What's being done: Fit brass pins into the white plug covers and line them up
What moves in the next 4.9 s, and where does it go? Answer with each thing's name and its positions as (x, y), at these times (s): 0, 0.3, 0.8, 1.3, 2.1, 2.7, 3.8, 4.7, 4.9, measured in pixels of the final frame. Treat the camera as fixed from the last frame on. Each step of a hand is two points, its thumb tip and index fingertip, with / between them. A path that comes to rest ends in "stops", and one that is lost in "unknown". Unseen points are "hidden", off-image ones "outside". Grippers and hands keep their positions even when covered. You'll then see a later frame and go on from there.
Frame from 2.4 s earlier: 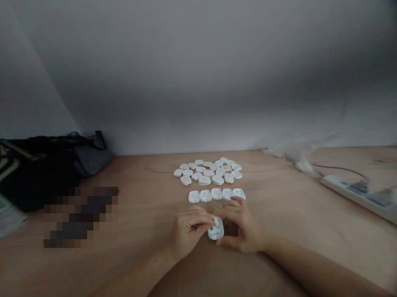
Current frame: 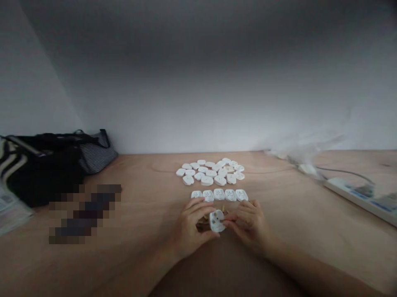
white plug cover: (216, 221) (216, 222) (218, 221) (206, 208) (187, 195) stops
white plug cover: (197, 195) (197, 195) (197, 195) (197, 195) (197, 195) (197, 197) (220, 221) stops
left hand: (219, 236)/(217, 212) (220, 238)/(218, 213) (222, 235)/(219, 214) (206, 218)/(207, 199) (186, 200)/(182, 184) (197, 214)/(202, 215) (212, 220)/(211, 224) (198, 224)/(198, 221) (199, 225)/(199, 225)
right hand: (226, 222)/(226, 224) (222, 224)/(220, 224) (222, 234)/(216, 212) (223, 233)/(217, 212) (221, 213)/(219, 209) (194, 204)/(196, 192) (217, 235)/(216, 213) stops

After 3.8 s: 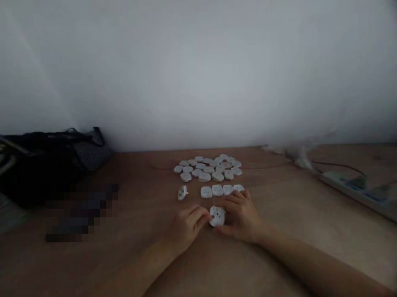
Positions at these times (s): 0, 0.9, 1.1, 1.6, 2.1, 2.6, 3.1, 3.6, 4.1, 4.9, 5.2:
small brass pin: hidden (199, 218) (198, 220) (207, 212) (210, 213) (211, 214) (211, 214) (211, 213) hidden hidden hidden
left hand: (210, 215)/(209, 220) (196, 220)/(196, 217) (197, 221)/(198, 221) (203, 210)/(204, 212) (210, 214)/(207, 217) (212, 213)/(210, 216) (209, 212)/(210, 205) (215, 236)/(216, 211) (210, 225)/(209, 208) (210, 229)/(210, 211) (210, 228)/(210, 211)
right hand: (215, 230)/(214, 209) (217, 230)/(214, 207) (217, 232)/(213, 208) (216, 234)/(213, 206) (214, 236)/(212, 208) (213, 238)/(213, 207) (214, 236)/(214, 200) (214, 242)/(214, 198) (228, 223)/(225, 219) (227, 211)/(223, 214) (224, 209)/(221, 213)

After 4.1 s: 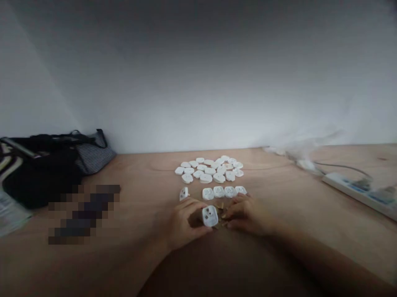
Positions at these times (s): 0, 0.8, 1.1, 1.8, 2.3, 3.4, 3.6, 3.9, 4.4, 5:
white plug cover: (210, 216) (210, 218) (211, 218) (212, 219) (212, 217) (193, 192) stops
white plug cover: (208, 193) (208, 193) (208, 193) (208, 193) (208, 193) (208, 193) (208, 193) (208, 193) (217, 213) (216, 217)
small brass pin: hidden (222, 210) (221, 210) (217, 218) (216, 217) hidden hidden hidden hidden hidden
left hand: (211, 227)/(210, 209) (211, 230)/(211, 212) (211, 230)/(211, 212) (214, 232)/(212, 214) (215, 229)/(213, 212) (198, 229)/(189, 231) (198, 228)/(193, 228) (200, 225)/(200, 219) (199, 212)/(199, 216) (210, 220)/(207, 224)
right hand: (229, 225)/(226, 221) (227, 212)/(224, 215) (225, 210)/(222, 214) (223, 220)/(219, 223) (219, 232)/(214, 197) (196, 201)/(195, 185) (205, 205)/(204, 185) (208, 201)/(209, 187) (217, 227)/(218, 208) (215, 229)/(215, 212)

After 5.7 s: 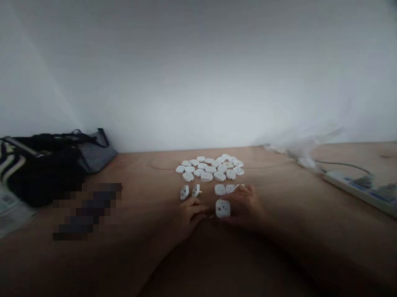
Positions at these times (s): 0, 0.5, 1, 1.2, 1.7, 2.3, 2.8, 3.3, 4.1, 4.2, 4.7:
white plug cover: (223, 209) (220, 213) (217, 216) (216, 217) (216, 219) (216, 217) (217, 216) (217, 218) (216, 218) (216, 217) (215, 214)
left hand: (204, 213)/(211, 210) (202, 206)/(210, 203) (207, 209)/(211, 209) (212, 214)/(215, 216) (213, 214)/(217, 217) (215, 214)/(217, 214) (215, 235)/(216, 202) (218, 234)/(219, 207) (216, 234)/(217, 207) (216, 233)/(217, 206) (216, 229)/(214, 204)
right hand: (221, 222)/(221, 203) (220, 228)/(218, 209) (216, 232)/(213, 210) (215, 233)/(213, 210) (215, 236)/(213, 211) (216, 233)/(215, 210) (218, 231)/(219, 199) (221, 245)/(217, 201) (227, 209)/(227, 210) (228, 205)/(223, 205) (223, 209)/(221, 210)

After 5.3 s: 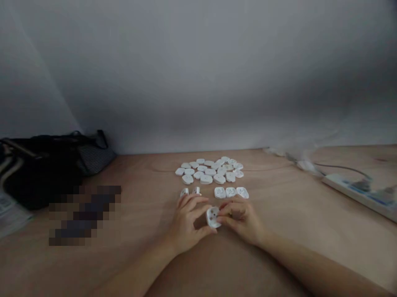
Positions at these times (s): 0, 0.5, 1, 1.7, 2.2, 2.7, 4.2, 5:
white plug cover: (213, 217) (216, 218) (212, 191) (206, 190) stops
white plug cover: (220, 192) (220, 192) (220, 192) (218, 192) (221, 209) (218, 215) (223, 204) (215, 217)
left hand: (218, 230)/(215, 208) (218, 232)/(216, 208) (212, 236)/(214, 216) (214, 233)/(217, 213) (209, 228)/(217, 219) (204, 223)/(207, 227) (211, 229)/(213, 227) (211, 212)/(209, 217)
right hand: (217, 218)/(219, 219) (218, 238)/(213, 211) (214, 198)/(212, 186) (221, 200)/(219, 188) (223, 218)/(224, 205) (221, 233)/(217, 208) (224, 219)/(222, 201) (216, 235)/(212, 211)

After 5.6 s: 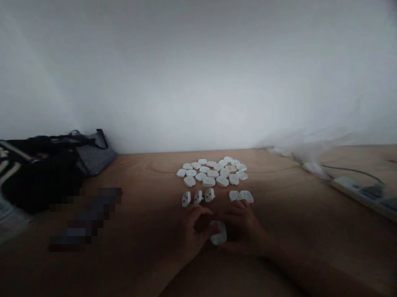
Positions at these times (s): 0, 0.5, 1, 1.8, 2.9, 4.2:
white plug cover: (218, 233) (218, 226) (217, 225) (218, 228) (223, 192) (220, 196)
white plug cover: (234, 196) (234, 196) (234, 196) (234, 196) (234, 196) (228, 218)
small brass pin: hidden hidden (227, 218) (221, 227) hidden hidden
left hand: (220, 228)/(213, 218) (221, 241)/(218, 215) (220, 241)/(217, 215) (222, 242)/(218, 218) (220, 241)/(223, 217) (212, 217)/(214, 218)
right hand: (218, 252)/(213, 222) (224, 254)/(219, 213) (232, 218)/(235, 220) (222, 230)/(225, 231) (223, 199)/(222, 184) (227, 227)/(226, 209)

